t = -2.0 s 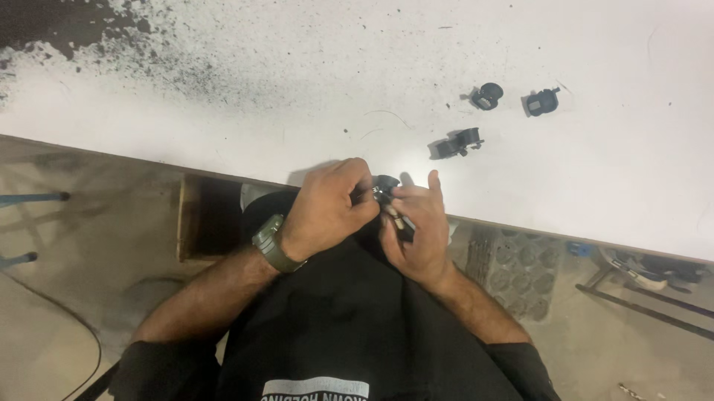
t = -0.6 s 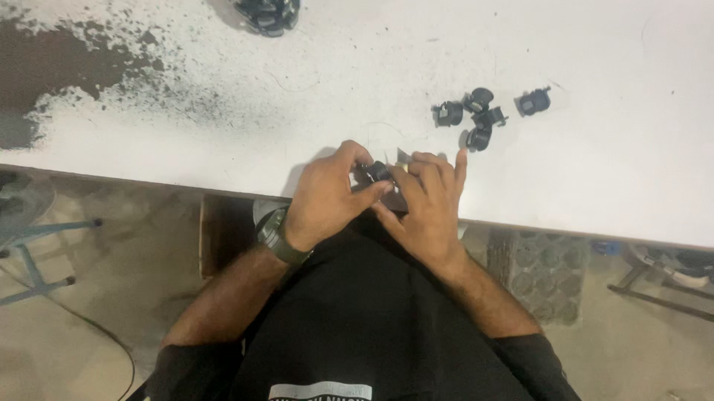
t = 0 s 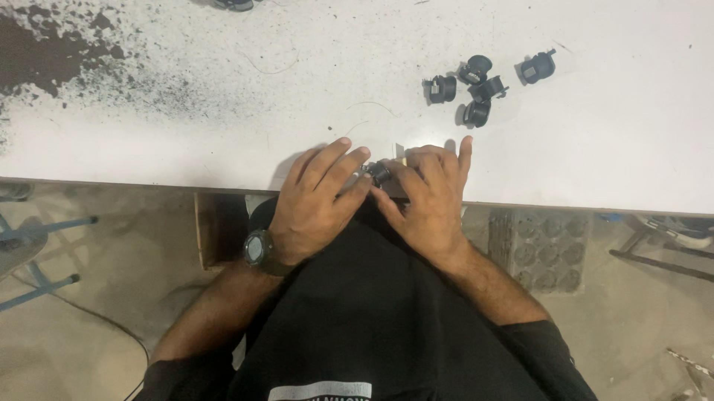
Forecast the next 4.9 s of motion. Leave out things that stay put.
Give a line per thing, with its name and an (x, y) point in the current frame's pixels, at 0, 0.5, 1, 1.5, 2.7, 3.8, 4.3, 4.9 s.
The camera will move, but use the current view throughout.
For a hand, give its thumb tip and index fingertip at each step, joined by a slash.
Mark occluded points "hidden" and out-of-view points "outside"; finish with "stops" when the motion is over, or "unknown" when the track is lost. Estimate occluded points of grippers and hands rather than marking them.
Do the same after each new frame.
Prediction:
small blade with taped handle: (399, 156) (396, 203) (397, 212) hidden (375, 193) (374, 196) (371, 247) (582, 213)
small black plastic bobbin: (378, 173) (380, 176) (385, 183) (371, 185) (355, 210) (354, 219) (360, 217) (447, 191)
small black plastic bobbin: (441, 89) (441, 89) (441, 89) (441, 89) (441, 89) (441, 89) (441, 89) (440, 130)
small black plastic bobbin: (476, 113) (476, 113) (476, 113) (476, 113) (476, 113) (476, 113) (476, 113) (451, 136)
left hand: (363, 187)/(366, 176) (371, 193)/(368, 187) (379, 196)/(379, 189) (360, 198)/(360, 194) (334, 215)/(336, 219) (336, 221)/(336, 221) (345, 224)/(345, 217) (464, 220)/(487, 138)
right hand: (378, 192)/(392, 163) (388, 200)/(392, 193) (391, 207)/(395, 202) (381, 209)/(380, 210) (355, 227)/(370, 205) (358, 236)/(366, 210) (364, 240)/(368, 234) (569, 217)/(616, 217)

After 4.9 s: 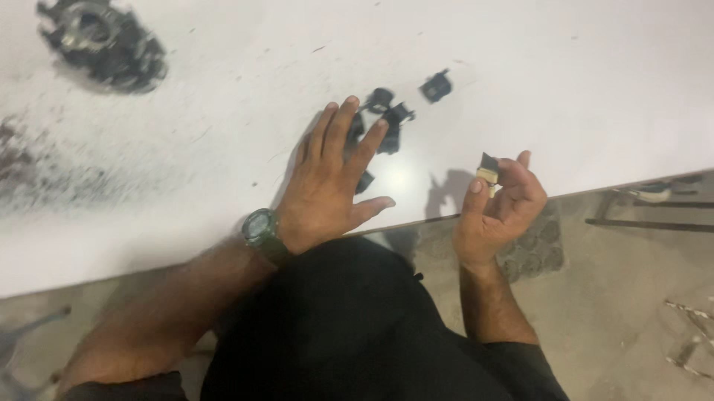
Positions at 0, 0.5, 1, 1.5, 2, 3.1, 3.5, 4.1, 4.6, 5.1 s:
small blade with taped handle: (488, 172) (524, 141) (435, 136) (434, 147) (455, 140) (390, 171) (388, 166) (392, 169) (391, 159) (390, 157)
black stator with metal hub: (94, 31) (94, 31) (94, 31) (66, 100) (334, 177) (341, 150) (343, 151) (331, 146) (335, 153) (334, 153)
left hand: (388, 204)/(381, 123) (458, 112)/(458, 55) (187, 201)/(91, 148) (125, 102)/(27, 27) (360, 206)/(338, 92) (353, 176)/(349, 160) (349, 164)/(340, 159) (340, 152)/(323, 132) (321, 160)/(317, 140) (319, 151)/(313, 133)
right hand: (479, 178)/(514, 167) (518, 150)/(519, 144) (438, 146)/(436, 145) (437, 158)/(439, 154) (452, 142)/(462, 127) (378, 169)/(379, 151) (379, 167)/(382, 146) (382, 165)/(385, 147) (376, 154)/(383, 136) (373, 155)/(380, 136)

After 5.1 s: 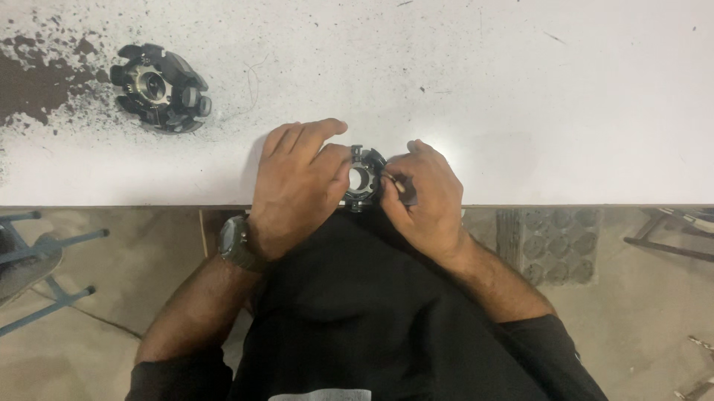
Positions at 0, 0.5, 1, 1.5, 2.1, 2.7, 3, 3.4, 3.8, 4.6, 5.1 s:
small blade with taped handle: (397, 184) (390, 196) (388, 196) (385, 194) (383, 194) (443, 157) (527, 114) (439, 169) (399, 181) (392, 178) (392, 183)
black stator with metal hub: (356, 178) (365, 183) (363, 182) (362, 179) (358, 179) (412, 152) (522, 99) stops
black stator with metal hub: (154, 86) (154, 86) (154, 86) (154, 86) (154, 86) (162, 72) (223, 93) (361, 162) (361, 166) stops
left hand: (346, 169)/(344, 156) (352, 172)/(349, 159) (352, 176)/(348, 165) (351, 175)/(345, 167) (346, 178)/(346, 157) (236, 118)/(168, 77) (264, 121)/(185, 38) (386, 184)/(361, 131) (364, 169)/(359, 156) (364, 167)/(357, 160) (362, 169)/(354, 167)
right hand: (386, 178)/(392, 168) (378, 192)/(382, 184) (380, 193)/(382, 184) (378, 192)/(382, 185) (378, 189)/(381, 183) (432, 148)/(438, 142) (513, 120)/(534, 109) (437, 173)/(452, 163) (392, 178)/(398, 165) (385, 176)/(389, 163) (383, 179)/(384, 169)

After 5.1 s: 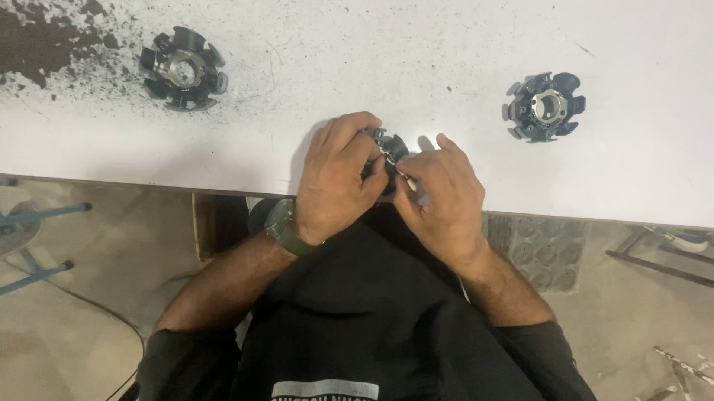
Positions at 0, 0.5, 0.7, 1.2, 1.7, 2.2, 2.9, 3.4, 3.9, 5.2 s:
small blade with taped handle: (408, 180) (408, 178) (407, 178) (415, 171) (408, 170) (398, 193) (405, 196) (396, 174) (536, 125) (405, 187)
black stator with metal hub: (377, 162) (380, 163) (377, 164) (378, 163) (372, 166) (378, 183) (382, 182) (385, 172) (511, 124) (532, 120)
black stator with metal hub: (183, 70) (183, 70) (183, 70) (183, 70) (183, 70) (183, 70) (183, 70) (183, 70) (221, 75) (373, 169)
left hand: (378, 164)/(370, 161) (378, 165)/(371, 164) (377, 155)/(367, 152) (376, 154)/(370, 139) (361, 165)/(370, 151) (368, 169)/(367, 155) (361, 179)/(362, 167) (368, 183)/(370, 168) (264, 99)/(182, 11) (373, 174)/(367, 160)
right hand: (398, 176)/(402, 166) (400, 174)/(403, 164) (402, 177)/(405, 167) (408, 167)/(416, 157) (399, 170)/(408, 158) (388, 191)/(394, 181) (394, 192)/(401, 184) (395, 181)/(397, 176) (529, 121)/(543, 116) (394, 183)/(405, 173)

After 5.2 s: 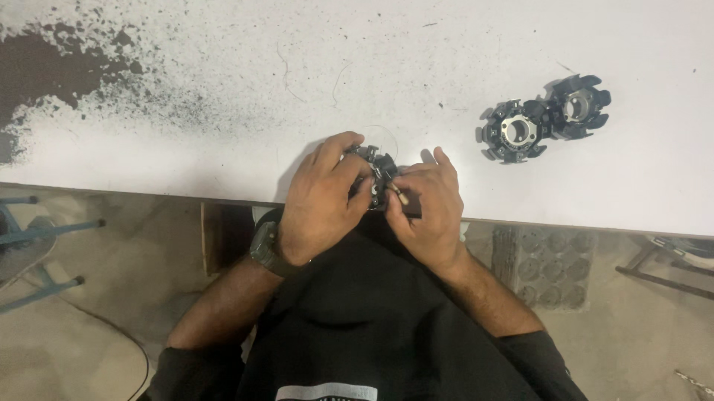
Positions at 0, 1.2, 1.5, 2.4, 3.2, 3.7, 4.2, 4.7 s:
small blade with taped handle: (399, 195) (394, 189) (410, 188) (403, 177) (397, 198) (387, 196) (378, 188) (632, 188)
black stator with metal hub: (369, 178) (366, 171) (357, 178) (370, 185) (373, 187) (367, 184) (364, 196) (503, 168)
left hand: (369, 183)/(364, 170) (367, 173)/(364, 167) (353, 169)/(341, 154) (360, 182)/(365, 167) (359, 178)/(359, 167) (355, 188)/(356, 175) (349, 184)/(346, 170) (467, 203)/(481, 134)
right hand: (390, 191)/(399, 181) (390, 184)/(391, 178) (399, 180)/(409, 171) (394, 175)/(398, 165) (386, 195)/(390, 186) (380, 194)/(383, 185) (380, 194)/(380, 184) (628, 193)/(651, 196)

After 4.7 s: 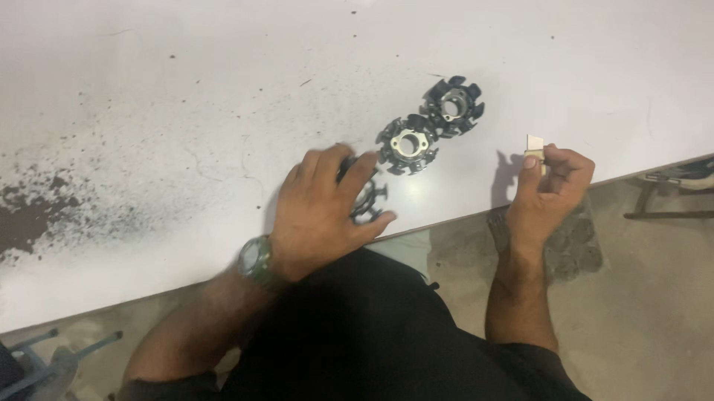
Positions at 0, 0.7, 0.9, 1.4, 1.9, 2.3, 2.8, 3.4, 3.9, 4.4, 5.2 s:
small blade with taped handle: (535, 151) (551, 157) (555, 161) (538, 148) (335, 49) (338, 54) (335, 76) (352, 28) (375, 40) (377, 51) (379, 52)
black stator with metal hub: (357, 192) outside outside stops
left hand: (383, 219)/(367, 158) (562, 81)/outside (522, 125)/(560, 55) (269, 287)/(246, 253) (194, 174)/(145, 122) (217, 205)/(186, 171) (222, 192)/(185, 156) (235, 172)/(197, 140) (246, 174)/(207, 138) (250, 173)/(211, 140) (179, 209)/(90, 167)
right hand: (534, 158)/(554, 153) (548, 163)/(570, 161) (552, 167)/(571, 167) (539, 156)/(551, 154) (354, 61)/(339, 52) (351, 67)/(340, 61) (348, 87)/(337, 79) (359, 44)/(352, 29) (372, 59)/(368, 46) (376, 63)/(372, 54) (376, 69)/(372, 56)

